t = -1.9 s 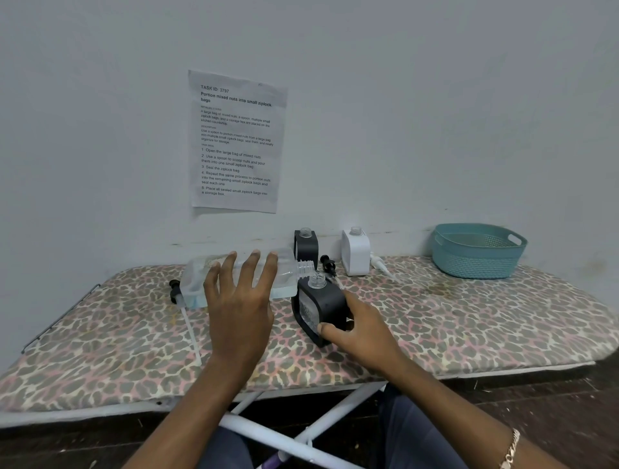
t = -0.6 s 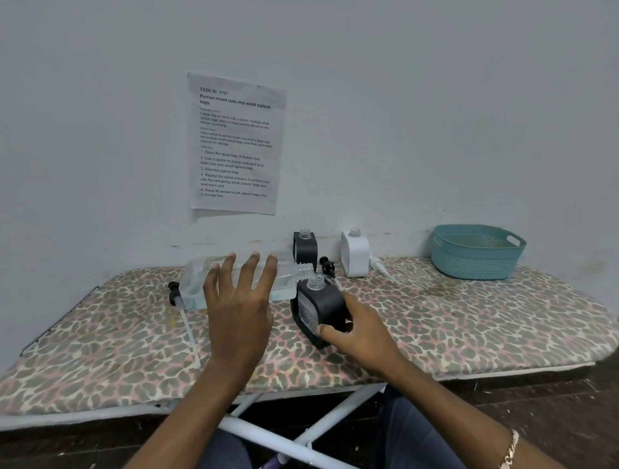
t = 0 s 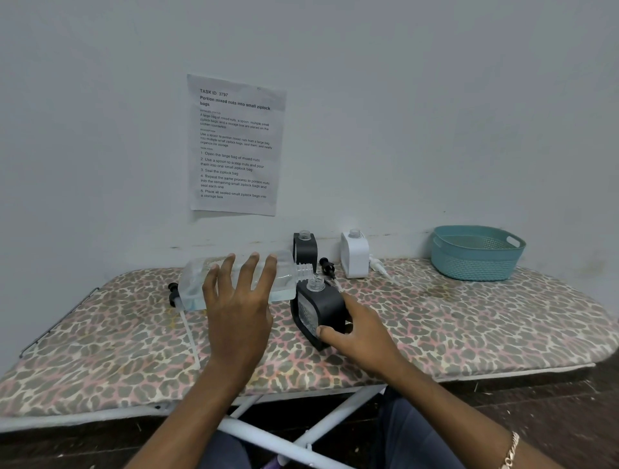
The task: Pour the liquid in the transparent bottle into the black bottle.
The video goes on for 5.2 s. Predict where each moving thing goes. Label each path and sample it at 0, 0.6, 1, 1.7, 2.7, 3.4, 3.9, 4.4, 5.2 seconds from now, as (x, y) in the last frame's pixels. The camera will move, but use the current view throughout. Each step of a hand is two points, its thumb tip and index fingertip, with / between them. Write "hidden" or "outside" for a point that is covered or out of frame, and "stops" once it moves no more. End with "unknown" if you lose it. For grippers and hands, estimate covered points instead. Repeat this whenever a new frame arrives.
transparent bottle: (243, 278) (242, 278) (243, 279) (243, 279) (243, 279) (240, 271) (232, 284) (230, 289) (230, 289)
black square bottle: (319, 310) (319, 311) (319, 311) (319, 310) (319, 311) (317, 310) (316, 310) (316, 309) (302, 310)
left hand: (244, 305)/(262, 260) (244, 304)/(262, 259) (243, 305)/(262, 259) (243, 305)/(262, 260) (244, 303)/(263, 259) (258, 275)/(228, 261) (252, 279)/(219, 273) (260, 278)/(196, 252) (330, 324)/(303, 298)
right hand: (319, 327)/(323, 302) (319, 326)/(323, 299) (320, 327)/(323, 300) (319, 326)/(323, 301) (320, 327)/(323, 301) (312, 327)/(321, 299) (307, 329)/(319, 304) (304, 333)/(318, 298) (308, 347)/(314, 304)

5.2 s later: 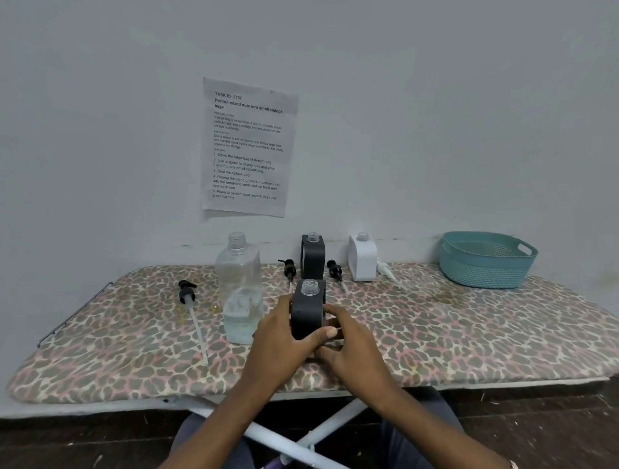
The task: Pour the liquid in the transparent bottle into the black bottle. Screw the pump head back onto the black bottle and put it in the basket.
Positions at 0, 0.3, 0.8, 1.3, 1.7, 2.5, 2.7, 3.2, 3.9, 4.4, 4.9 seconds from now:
black pump head: (289, 270) (289, 270) (289, 270) (289, 270) (288, 271) (295, 210) (302, 220) (305, 257) (310, 278) stops
left hand: (336, 326)/(310, 299) (317, 325)/(302, 297) (309, 327)/(297, 305) (309, 325)/(299, 303) (309, 325)/(298, 304) (310, 327)/(299, 301) (309, 328)/(299, 300) (311, 331)/(304, 302) stops
right hand: (313, 348)/(321, 306) (334, 344)/(320, 305) (291, 230)/(293, 229) (281, 263)/(289, 252) (275, 276)/(281, 275) (300, 217)/(303, 207) (304, 227)/(310, 215) (310, 265)/(310, 250) (315, 291)/(315, 270) (307, 293)/(314, 281) (303, 291)/(320, 282)

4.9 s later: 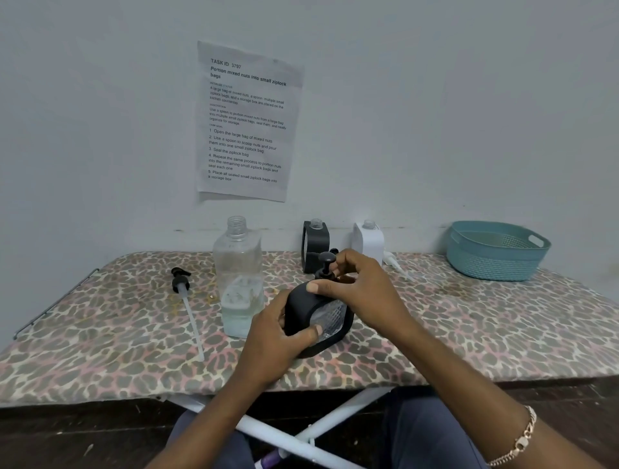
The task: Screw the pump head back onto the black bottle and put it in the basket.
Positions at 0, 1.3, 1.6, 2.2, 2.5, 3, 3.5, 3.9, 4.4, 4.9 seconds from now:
black square bottle: (318, 317) (319, 318) (319, 318) (317, 320) (316, 319) (316, 319) (319, 317) (326, 317) (382, 286) (482, 206)
black pump head: (326, 270) (325, 270) (325, 271) (323, 271) (323, 271) (324, 272) (325, 275) (330, 278) (391, 247) (499, 169)
left hand: (319, 325)/(315, 293) (319, 327)/(310, 299) (323, 327)/(312, 299) (324, 330)/(306, 311) (324, 330)/(306, 308) (324, 331)/(306, 313) (320, 327)/(314, 299) (322, 320)/(313, 287) (373, 276)/(362, 245) (464, 196)/(451, 185)
right hand: (310, 283)/(329, 273) (318, 284)/(314, 274) (317, 286)/(314, 273) (314, 286)/(311, 272) (314, 287)/(311, 272) (312, 285)/(311, 271) (316, 299)/(311, 267) (334, 306)/(325, 268) (391, 273)/(394, 263) (493, 194)/(504, 190)

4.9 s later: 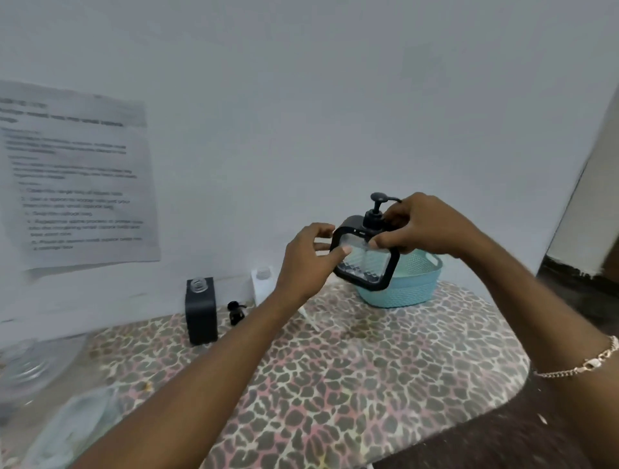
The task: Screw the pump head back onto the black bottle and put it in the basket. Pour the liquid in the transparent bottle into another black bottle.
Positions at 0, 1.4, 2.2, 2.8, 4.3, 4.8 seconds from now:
transparent bottle: (53, 406) (53, 406) (53, 406) (53, 406) (73, 390) (110, 391)
black square bottle: (365, 254) (410, 263) stops
black pump head: (375, 213) (419, 243) stops
black square bottle: (201, 310) (201, 310) (201, 310) (201, 310) (199, 312) (225, 374)
left hand: (347, 244)/(335, 229) (395, 269)/(406, 257) (383, 263)/(375, 243) (259, 326)/(247, 296) (95, 415)/(50, 396) (113, 424)/(78, 394)
right hand: (371, 244)/(382, 237) (412, 259)/(430, 263) (400, 264)/(415, 248) (271, 306)/(284, 282) (186, 320)/(205, 311) (216, 390)/(231, 361)

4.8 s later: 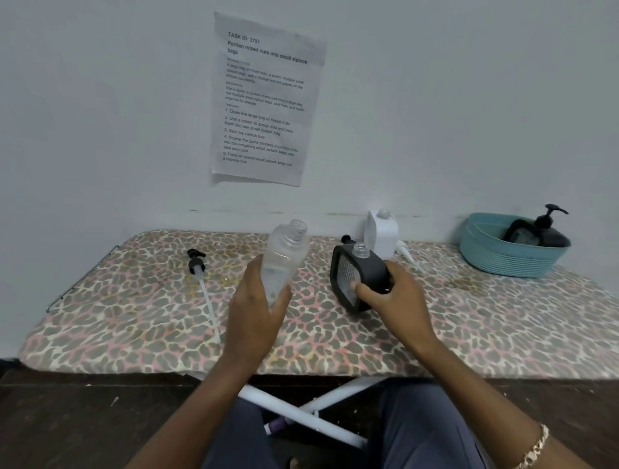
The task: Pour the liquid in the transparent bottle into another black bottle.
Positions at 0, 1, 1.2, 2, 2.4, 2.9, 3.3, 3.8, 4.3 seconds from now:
black square bottle: (359, 278) (363, 299) stops
left hand: (288, 284)/(267, 259) (283, 299)/(294, 256) (283, 299)/(295, 256) (282, 291)/(303, 249) (277, 287)/(302, 246) (275, 285)/(302, 244) (273, 283)/(302, 242) stops
right hand: (356, 284)/(367, 268) (353, 311)/(371, 289) (354, 311)/(371, 289) (354, 312)/(371, 289) (354, 315)/(369, 287) (360, 314)/(372, 291) stops

